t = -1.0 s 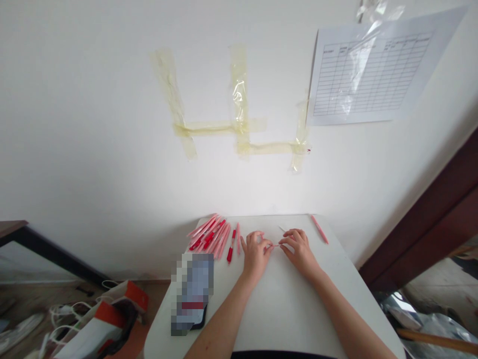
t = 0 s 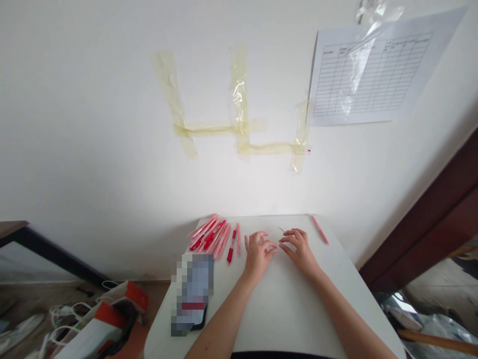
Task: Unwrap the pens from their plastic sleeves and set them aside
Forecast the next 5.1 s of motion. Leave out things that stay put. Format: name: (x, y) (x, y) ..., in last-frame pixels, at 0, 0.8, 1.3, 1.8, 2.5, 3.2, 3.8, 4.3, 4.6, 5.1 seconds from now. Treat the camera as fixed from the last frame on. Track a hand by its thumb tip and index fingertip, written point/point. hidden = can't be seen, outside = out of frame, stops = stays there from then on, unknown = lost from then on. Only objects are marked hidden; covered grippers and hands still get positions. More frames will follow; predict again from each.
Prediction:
short pink pen tip section: (272, 248) (273, 249) (273, 247) (281, 263) (288, 274) (286, 272) (275, 255) (275, 248) stops
left hand: (275, 250)/(276, 248) (276, 251)/(278, 250) (276, 250)/(277, 248) (269, 248)/(272, 245) (287, 274)/(277, 260) (292, 281)/(287, 270) (281, 257)/(277, 256) (276, 249)/(275, 249) stops
right hand: (282, 245)/(280, 243) (281, 244)/(280, 242) (280, 246)/(279, 247) (282, 247)/(281, 249) (284, 246)/(283, 246) (293, 238)/(293, 240) (289, 241)/(288, 242) (283, 246)/(283, 247) stops

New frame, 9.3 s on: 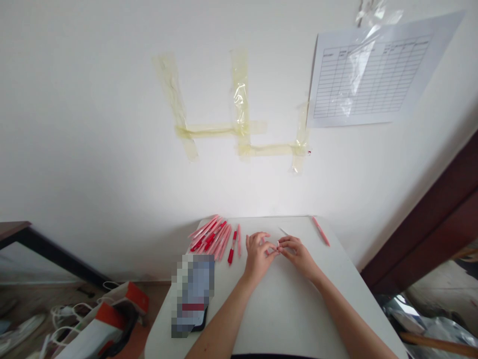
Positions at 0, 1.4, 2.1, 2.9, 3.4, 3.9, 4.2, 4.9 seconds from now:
pink pen with white refill: (288, 235) (288, 235) (288, 235) (294, 240) (297, 242) (290, 240) (288, 242) (285, 243)
short pink pen tip section: (273, 250) (270, 248) (271, 248) (268, 244) (267, 244) (264, 242) (263, 242) (266, 245)
left hand: (278, 252)/(277, 251) (270, 250)/(270, 248) (271, 250)/(273, 247) (271, 245)/(271, 243) (267, 247)/(269, 243) (262, 246)/(264, 243) (263, 245)/(264, 243) (267, 247)/(268, 245)
right hand: (279, 249)/(277, 250) (284, 248)/(282, 249) (281, 249)/(278, 243) (294, 242)/(291, 236) (297, 240)/(297, 240) (291, 240)/(290, 239) (291, 242)/(289, 241) (289, 244)/(287, 241)

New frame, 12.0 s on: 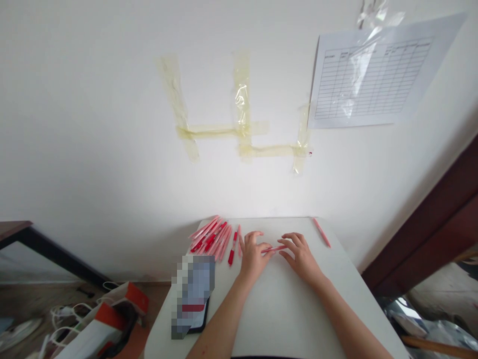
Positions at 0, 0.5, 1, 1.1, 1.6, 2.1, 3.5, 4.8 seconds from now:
pink pen with white refill: (279, 248) (278, 248) (278, 248) (278, 248) (295, 242) (305, 247) (306, 247) (307, 240)
short pink pen tip section: (267, 251) (267, 249) (267, 250) (267, 250) (292, 230) (296, 259) (297, 260) (304, 231)
left hand: (273, 252)/(273, 249) (273, 252)/(271, 245) (274, 251)/(272, 247) (274, 251)/(273, 248) (267, 246)/(266, 237) (269, 254)/(270, 245) stops
right hand: (283, 250)/(277, 242) (284, 248)/(278, 246) (283, 249)/(276, 242) (282, 250)/(274, 245) (292, 239)/(290, 232) (316, 230)/(314, 246) (314, 230)/(312, 242) (310, 245)/(309, 242)

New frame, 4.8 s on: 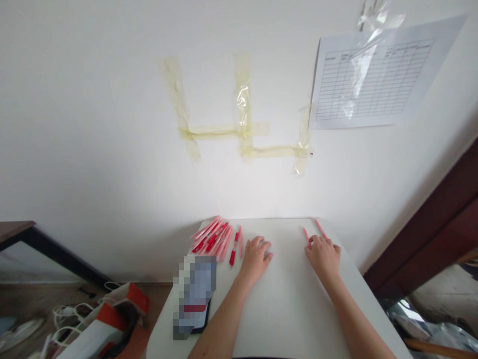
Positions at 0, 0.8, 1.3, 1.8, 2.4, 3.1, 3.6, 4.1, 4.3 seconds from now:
pink pen with white refill: (308, 240) (315, 231) (318, 230) stops
short pink pen tip section: (305, 231) (312, 223) stops
pink pen: (241, 242) (241, 242) (241, 242) (241, 242) (240, 238) (246, 240) (274, 248) stops
left hand: (270, 255)/(271, 246) (269, 254)/(271, 245) (269, 254)/(271, 245) (270, 254)/(271, 245) (256, 244)/(258, 239) (243, 242)/(245, 240) (264, 250)/(265, 249) stops
right hand: (312, 246)/(310, 243) (319, 233)/(318, 236) (321, 234)/(320, 235) (295, 240)/(290, 231) (289, 246)/(282, 239) (289, 246)/(283, 240) (288, 247)/(283, 238) (287, 247)/(282, 248) (288, 246)/(283, 245)

